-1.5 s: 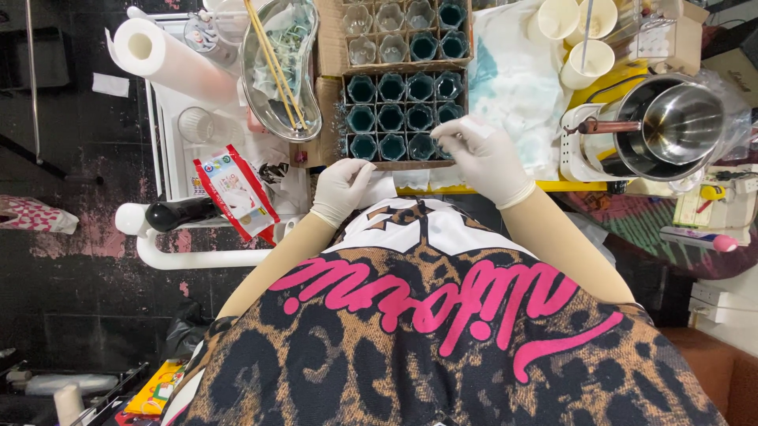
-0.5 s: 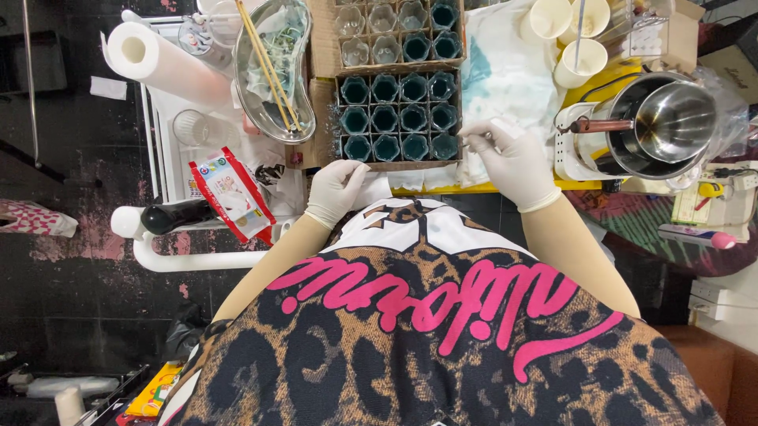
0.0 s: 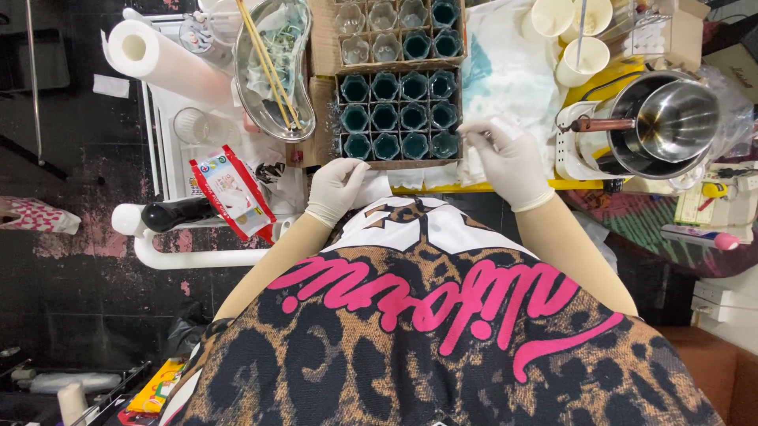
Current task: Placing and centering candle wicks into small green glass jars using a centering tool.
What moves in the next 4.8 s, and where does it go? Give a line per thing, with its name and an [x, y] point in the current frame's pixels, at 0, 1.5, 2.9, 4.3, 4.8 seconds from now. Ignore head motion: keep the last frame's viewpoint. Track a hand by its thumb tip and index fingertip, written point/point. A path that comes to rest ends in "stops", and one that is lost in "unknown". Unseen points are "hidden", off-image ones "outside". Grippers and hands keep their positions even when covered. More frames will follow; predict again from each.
thin metal centering tool: [475, 137] [473, 100] [474, 101] [451, 76] [436, 76]
right hand: [470, 137]/[465, 130] [469, 99]/[462, 94] [469, 98]/[463, 89] [443, 78]/[435, 69] [427, 80]/[420, 73]

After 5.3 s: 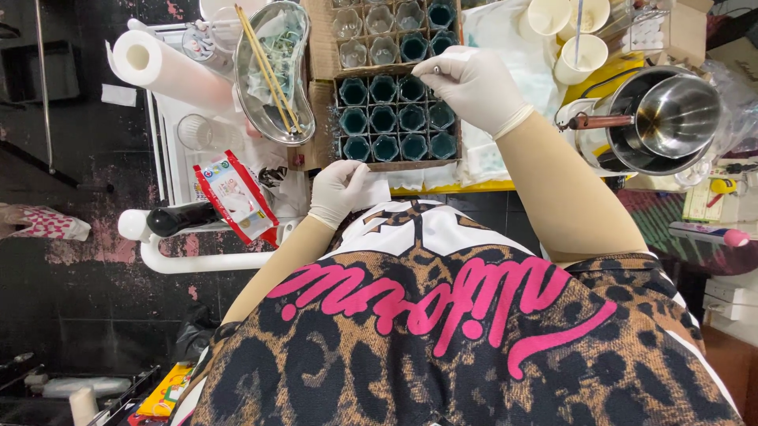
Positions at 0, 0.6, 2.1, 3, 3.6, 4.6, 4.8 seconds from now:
thin metal centering tool: [430, 75] [430, 84] [469, 101] [466, 139] [475, 116] stops
right hand: [423, 79]/[419, 73] [422, 90]/[418, 84] [464, 104]/[457, 100] [462, 142]/[456, 139] [474, 111]/[471, 101] [465, 113]/[461, 103] [468, 115]/[464, 104]

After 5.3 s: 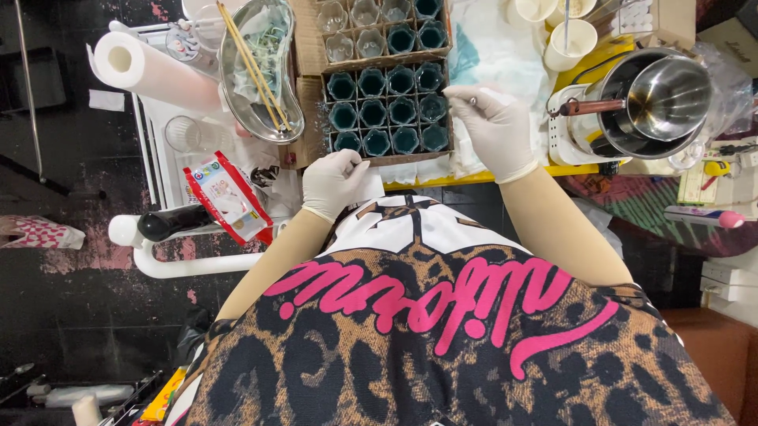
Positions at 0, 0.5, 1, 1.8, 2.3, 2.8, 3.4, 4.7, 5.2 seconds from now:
thin metal centering tool: [459, 105] [464, 104] [452, 119] [475, 93] [472, 94] [456, 95] [427, 98] [416, 104] [436, 87]
right hand: [453, 103]/[448, 95] [457, 102]/[453, 93] [444, 121]/[439, 113] [478, 87]/[473, 86] [476, 88]/[470, 85] [447, 95]/[443, 86] [420, 99]/[416, 93] [410, 108]/[403, 104] [429, 88]/[424, 83]

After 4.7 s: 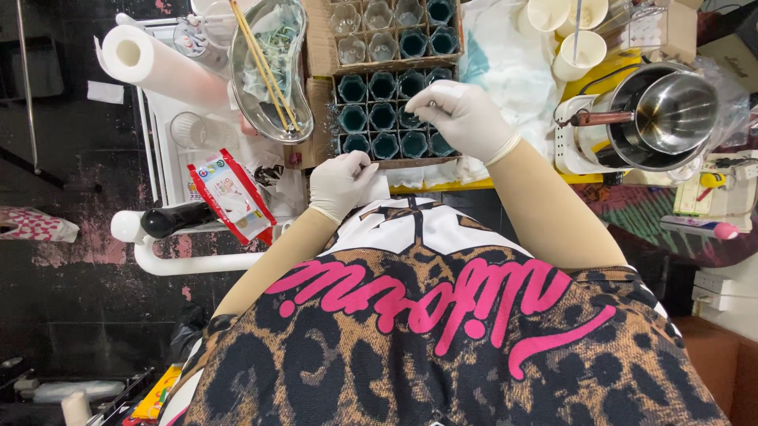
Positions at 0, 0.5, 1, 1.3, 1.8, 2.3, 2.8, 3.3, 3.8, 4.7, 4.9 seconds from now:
thin metal centering tool: [424, 109] [443, 93] [437, 103] [438, 100] [449, 96] [463, 89] [467, 89] [402, 110] [402, 109] [393, 112] [402, 106]
right hand: [418, 113]/[411, 108] [437, 94]/[432, 88] [431, 108]/[425, 105] [432, 104]/[426, 101] [443, 97]/[437, 93] [457, 87]/[449, 84] [460, 86]/[453, 81] [395, 112]/[392, 108] [396, 114]/[393, 110] [387, 115]/[382, 113] [397, 107]/[395, 103]

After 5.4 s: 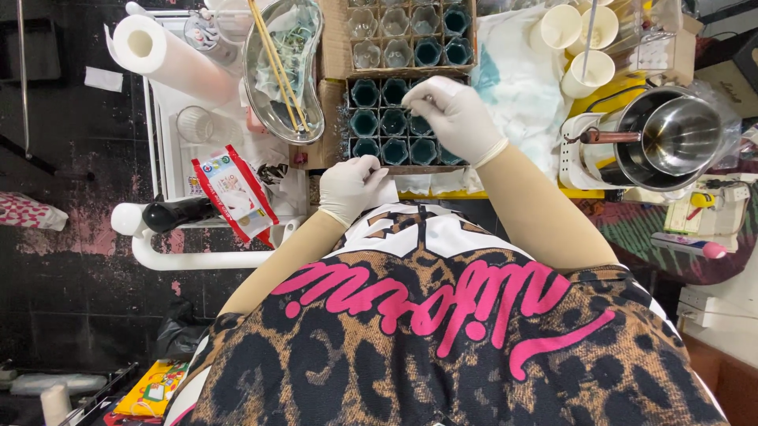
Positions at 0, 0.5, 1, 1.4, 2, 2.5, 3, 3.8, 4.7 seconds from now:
thin metal centering tool: [419, 104] [409, 113] [422, 97] [418, 98] [421, 100] [425, 107] [433, 99] [358, 95] [402, 111]
right hand: [412, 104]/[408, 102] [402, 119]/[397, 113] [416, 98]/[411, 96] [412, 97]/[407, 95] [416, 100]/[411, 97] [419, 106]/[414, 105] [428, 98]/[423, 92] [353, 102]/[351, 96] [396, 115]/[391, 111]

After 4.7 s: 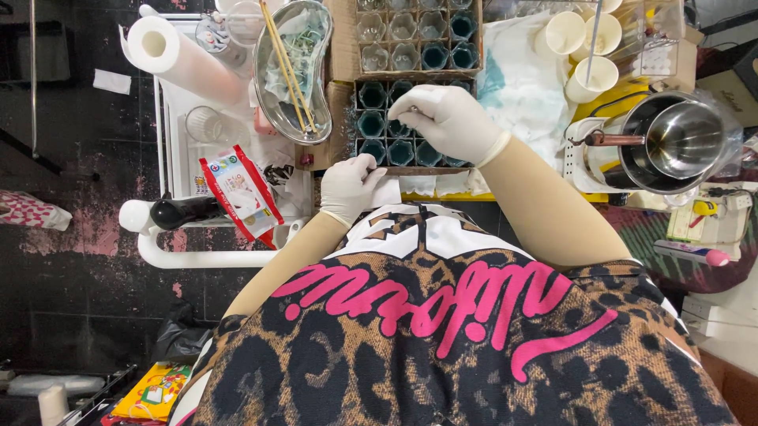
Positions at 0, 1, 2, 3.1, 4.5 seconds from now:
thin metal centering tool: [406, 115] [440, 98] [424, 117] [412, 102] [419, 105]
right hand: [401, 119]/[395, 114] [432, 96]/[426, 91] [417, 117]/[411, 108] [402, 101]/[397, 90] [413, 107]/[403, 97]

